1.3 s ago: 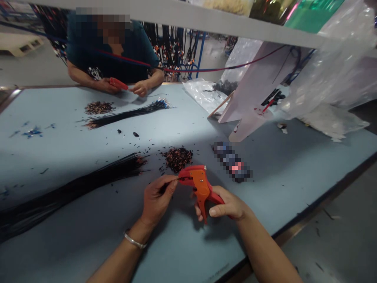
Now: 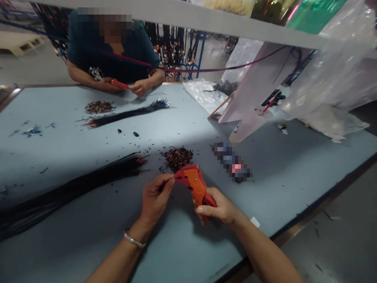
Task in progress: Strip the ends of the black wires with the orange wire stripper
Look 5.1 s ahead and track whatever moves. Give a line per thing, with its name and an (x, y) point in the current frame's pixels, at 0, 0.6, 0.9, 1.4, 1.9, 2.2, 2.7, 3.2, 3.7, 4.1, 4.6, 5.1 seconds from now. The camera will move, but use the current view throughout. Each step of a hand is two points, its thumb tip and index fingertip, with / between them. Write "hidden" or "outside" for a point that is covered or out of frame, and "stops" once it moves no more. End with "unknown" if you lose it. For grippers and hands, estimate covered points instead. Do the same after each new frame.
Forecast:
orange and red wire stripper: (198, 188) (195, 188) (207, 180) (199, 180) (188, 191) (185, 188) (186, 185) (183, 179) (193, 185) (197, 182) (197, 186) (198, 185)
left hand: (174, 179)/(176, 180) (173, 177)/(175, 179) (170, 174)/(172, 176) (173, 176)/(174, 178) (179, 180)/(178, 182) (180, 182)/(179, 176) (186, 185)/(184, 183) (182, 181)/(181, 180) (168, 173)/(171, 174) (173, 174)/(174, 176) (172, 177)/(175, 179) (175, 178)/(177, 178)
right hand: (196, 210)/(195, 205) (190, 206)/(195, 206) (199, 199)/(201, 198) (195, 204)/(191, 195) (194, 200)/(188, 182) (195, 196)/(188, 177) (196, 193)/(189, 178) (193, 190)/(189, 181) (195, 208)/(185, 197) (200, 203)/(189, 193) (200, 211)/(188, 198) (202, 210)/(189, 198)

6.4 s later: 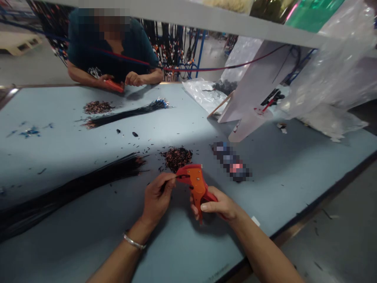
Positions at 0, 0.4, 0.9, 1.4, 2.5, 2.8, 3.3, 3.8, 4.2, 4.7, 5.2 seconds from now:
orange and red wire stripper: (199, 187) (199, 187) (201, 185) (200, 187) (197, 187) (197, 187) (200, 182) (205, 178) (198, 182) (201, 180) (180, 204)
single thin black wire: (175, 178) (175, 177) (175, 177) (175, 179) (173, 177) (173, 177) (175, 177) (174, 176) (173, 177) (170, 175) (155, 169)
left hand: (174, 179)/(177, 182) (173, 179)/(176, 179) (173, 180)/(176, 179) (174, 181)/(177, 179) (173, 178)/(175, 179) (173, 178)/(175, 178) (175, 178)/(178, 180) (172, 176)/(174, 179) (173, 178)/(176, 179) (171, 176)/(173, 177) (155, 170)/(157, 170)
right hand: (201, 209)/(192, 202) (202, 209)/(191, 201) (204, 209)/(193, 199) (203, 211)/(192, 202) (192, 205)/(198, 208) (193, 204)/(198, 207) (196, 200)/(200, 203) (201, 193)/(201, 191) (197, 204)/(192, 199) (197, 200)/(196, 196) (187, 208)/(185, 188)

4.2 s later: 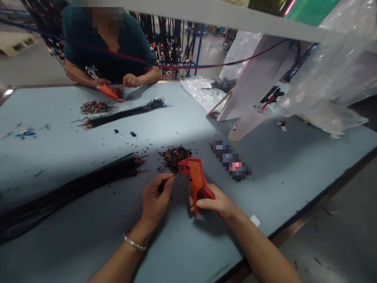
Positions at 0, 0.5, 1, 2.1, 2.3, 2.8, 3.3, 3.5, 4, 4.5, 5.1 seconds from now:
orange and red wire stripper: (197, 182) (201, 180) (179, 204) (187, 204) (187, 204) (187, 204) (187, 204) (186, 205) (182, 202) (183, 201) (201, 183)
single thin black wire: (173, 177) (169, 175) (154, 169) (186, 185) (188, 185) (179, 179) (172, 175) (170, 175) (168, 173) stops
left hand: (172, 178)/(175, 179) (171, 176)/(172, 177) (154, 170)/(156, 171) (182, 187)/(186, 189) (184, 188)/(187, 190) (177, 180)/(180, 182) (172, 177)/(173, 178) (170, 176)/(171, 177) (169, 174)/(170, 175) (168, 174)/(168, 174) (166, 174)/(169, 175)
right hand: (196, 205)/(192, 199) (196, 200)/(196, 196) (187, 208)/(184, 188) (190, 186)/(187, 185) (191, 184)/(189, 189) (201, 173)/(198, 182) (190, 206)/(186, 184) (194, 217)/(187, 189) (189, 208)/(185, 188) (192, 206)/(187, 188) (213, 204)/(193, 189)

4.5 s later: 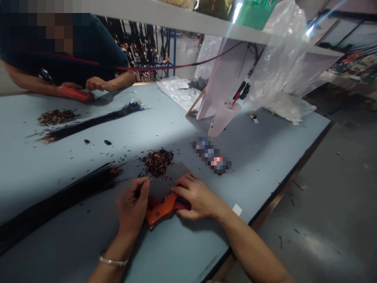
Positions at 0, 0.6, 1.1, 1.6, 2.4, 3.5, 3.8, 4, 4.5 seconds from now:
orange and red wire stripper: (166, 207) (177, 186) (176, 187) (176, 192) (177, 192) (176, 190) (177, 185) (174, 184) (166, 192)
single thin black wire: (148, 179) (147, 180) (152, 182) (155, 184) (157, 185) (155, 184) (153, 182) (156, 183) (157, 188)
left hand: (148, 181)/(150, 181) (146, 181)/(150, 182) (151, 184)/(155, 183) (154, 185)/(158, 185) (155, 186)/(160, 189) (154, 186)/(158, 184) (152, 184)/(155, 183) (155, 185)/(159, 186) (159, 188)/(163, 188)
right hand: (178, 209)/(171, 192) (194, 204)/(175, 192) (189, 206)/(175, 196) (190, 211)/(178, 203) (190, 210)/(177, 202) (186, 211)/(177, 206) (185, 206)/(176, 198) (178, 205)/(173, 197) (171, 205)/(165, 188)

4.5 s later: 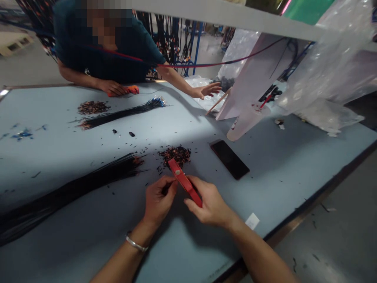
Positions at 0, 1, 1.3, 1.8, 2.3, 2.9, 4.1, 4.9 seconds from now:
orange and red wire stripper: (187, 186) (184, 184) (184, 183) (187, 179) (201, 171) (197, 180) (199, 185) (200, 186)
single thin black wire: (175, 182) (166, 188) (168, 185) (172, 178) (171, 172) (169, 172) (174, 177) (174, 179)
left hand: (177, 181)/(181, 182) (179, 182)/(180, 182) (181, 182)/(181, 182) (177, 178)/(179, 178) (171, 174)/(173, 175) (168, 174)/(172, 175) (173, 179)/(176, 179) (174, 179)/(177, 181)
right hand: (187, 199)/(182, 182) (191, 196)/(185, 179) (191, 194)/(186, 182) (191, 190)/(187, 178) (207, 190)/(191, 174) (204, 197)/(189, 191) (206, 204)/(192, 197) (204, 205)/(193, 199)

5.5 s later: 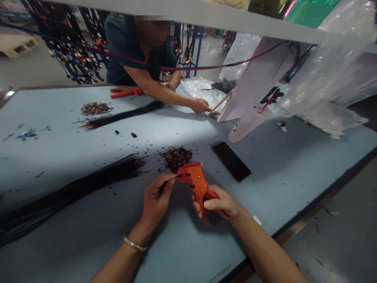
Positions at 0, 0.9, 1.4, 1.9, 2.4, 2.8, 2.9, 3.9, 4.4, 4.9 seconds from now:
orange and red wire stripper: (200, 186) (203, 186) (204, 184) (202, 187) (200, 189) (199, 188) (199, 188) (197, 184) (203, 174) (198, 175)
single thin black wire: (175, 178) (175, 178) (175, 177) (175, 179) (175, 181) (174, 180) (174, 180) (173, 177) (169, 174) (168, 173)
left hand: (174, 179)/(177, 179) (174, 180)/(178, 178) (172, 180)/(176, 180) (174, 181)/(178, 180) (174, 182)/(178, 183) (173, 180)/(177, 182) (173, 180)/(176, 182) (173, 178)/(176, 180) (169, 175)/(171, 177) (167, 175)/(170, 176)
right hand: (204, 206)/(193, 200) (209, 209)/(194, 200) (210, 209)/(195, 198) (208, 211)/(193, 201) (205, 210)/(194, 203) (200, 209)/(195, 202) (199, 208)/(195, 202) (194, 201)/(197, 202) (200, 187)/(196, 186) (199, 192)/(191, 184)

